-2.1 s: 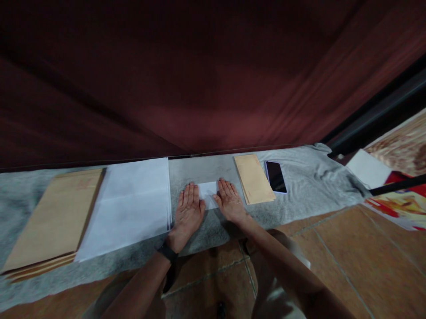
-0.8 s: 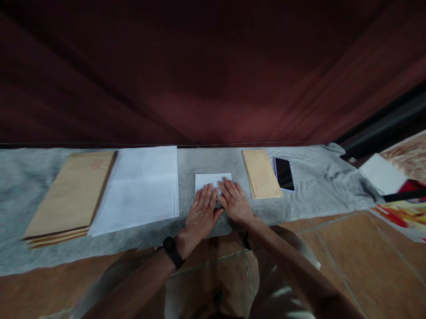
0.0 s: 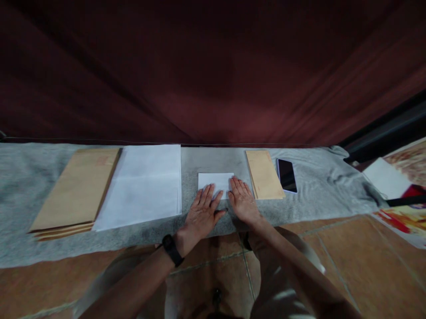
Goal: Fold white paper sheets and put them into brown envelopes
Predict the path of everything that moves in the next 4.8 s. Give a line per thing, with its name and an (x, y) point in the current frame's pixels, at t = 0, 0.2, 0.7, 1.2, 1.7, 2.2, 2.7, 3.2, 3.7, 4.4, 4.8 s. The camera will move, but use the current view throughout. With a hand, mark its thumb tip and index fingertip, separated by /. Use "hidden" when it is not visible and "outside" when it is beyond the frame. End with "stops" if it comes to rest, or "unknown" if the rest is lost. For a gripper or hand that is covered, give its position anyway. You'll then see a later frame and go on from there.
left hand: (222, 212)/(222, 193) (220, 214)/(221, 195) (211, 204)/(214, 206) (213, 202)/(209, 213) (217, 208)/(213, 220) (215, 204)/(216, 207) (217, 213)/(216, 216) (210, 190)/(212, 178) (211, 190)/(211, 175) (206, 193)/(200, 178) (202, 197)/(200, 180)
right hand: (230, 194)/(230, 180) (230, 194)/(230, 180) (231, 193)/(232, 179) (231, 193)/(232, 180) (231, 193)/(232, 179) (232, 193)/(231, 179) (231, 193)/(232, 180) (227, 192)/(225, 180) (216, 190)/(217, 178) (228, 187)/(231, 175) (230, 188)/(232, 175)

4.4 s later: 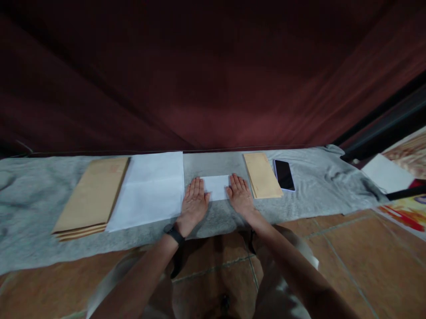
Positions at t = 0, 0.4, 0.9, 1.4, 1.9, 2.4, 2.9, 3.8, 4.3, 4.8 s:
left hand: (207, 195)/(201, 181) (203, 198)/(201, 182) (219, 208)/(216, 192) (220, 209)/(208, 193) (214, 210)/(204, 196) (184, 196)/(182, 183) (210, 204)/(210, 190) (209, 196)/(204, 182) stops
right hand: (227, 188)/(230, 177) (229, 189)/(231, 177) (219, 195)/(218, 184) (223, 193)/(228, 181) (227, 192)/(231, 180) (225, 191)/(225, 178) (214, 196)/(212, 184) (224, 192)/(229, 180) (227, 192)/(228, 179) (219, 194)/(222, 182)

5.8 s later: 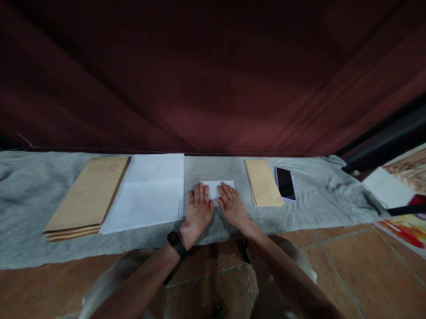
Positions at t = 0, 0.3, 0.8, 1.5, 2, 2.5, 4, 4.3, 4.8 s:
left hand: (211, 202)/(207, 187) (210, 201)/(205, 187) (206, 201)/(202, 188) (204, 194)/(197, 178) (207, 195)/(204, 187) (207, 189)/(203, 188) (201, 187)/(202, 177) (224, 204)/(220, 188) (218, 206)/(208, 189)
right hand: (219, 200)/(219, 188) (222, 198)/(226, 185) (232, 195)/(233, 183) (233, 193)/(234, 185) (233, 194)/(233, 185) (221, 206)/(214, 190) (216, 205)/(215, 193) (220, 206)/(216, 192) (226, 200)/(228, 187)

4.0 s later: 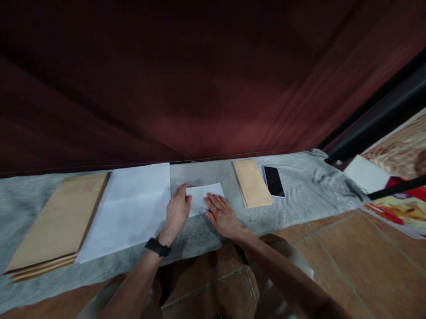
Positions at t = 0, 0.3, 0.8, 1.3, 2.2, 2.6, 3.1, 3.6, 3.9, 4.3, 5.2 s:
folded white paper sheet: (205, 198) (205, 198) (205, 199) (205, 198) (206, 198) (207, 198) (215, 187) (208, 203) (210, 205) (207, 207) (206, 210)
left hand: (189, 196)/(190, 185) (214, 211)/(209, 195) (208, 214)/(197, 197) (203, 209)/(200, 194) (202, 205)/(195, 191) (204, 206)/(196, 191) (208, 199)/(206, 186) (200, 203)/(203, 197) (199, 202)/(199, 192) (191, 206)/(194, 193) (75, 232)/(39, 239)
right hand: (207, 213)/(204, 200) (211, 213)/(205, 200) (217, 206)/(218, 192) (214, 200)/(213, 189) (220, 196)/(221, 186) (222, 195)/(223, 191) (226, 190)/(223, 189) (204, 215)/(197, 208) (202, 210)/(200, 198) (210, 207)/(213, 193) (211, 207)/(216, 191)

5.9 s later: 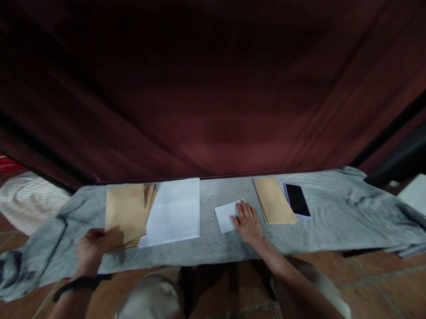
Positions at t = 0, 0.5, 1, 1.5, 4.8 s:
brown envelope: (159, 200) (181, 190) (213, 191) (226, 189) (226, 221)
right hand: (233, 218)/(238, 204) (225, 215)/(222, 205) (232, 206)/(229, 205) (245, 199)/(243, 200) unknown

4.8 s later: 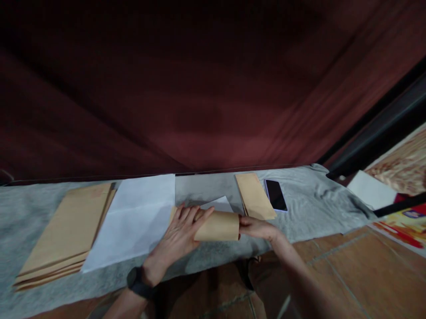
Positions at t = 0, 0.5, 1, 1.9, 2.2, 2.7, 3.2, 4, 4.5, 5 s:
folded white paper sheet: (217, 206) (215, 219) (217, 214) (225, 202) (224, 203) (223, 202) hidden hidden hidden hidden
brown envelope: (206, 225) (186, 212) (180, 213) (176, 209) (184, 209) (196, 212) (198, 210) (205, 202) (211, 206) (211, 207)
left hand: (195, 236)/(212, 210) (180, 223)/(185, 196) (176, 226)/(179, 197) (174, 222)/(174, 193) (182, 224)/(181, 194) (193, 227)/(193, 195) (194, 223)/(195, 195) (209, 225)/(227, 210) (197, 232)/(222, 225) (211, 201)/(212, 187)

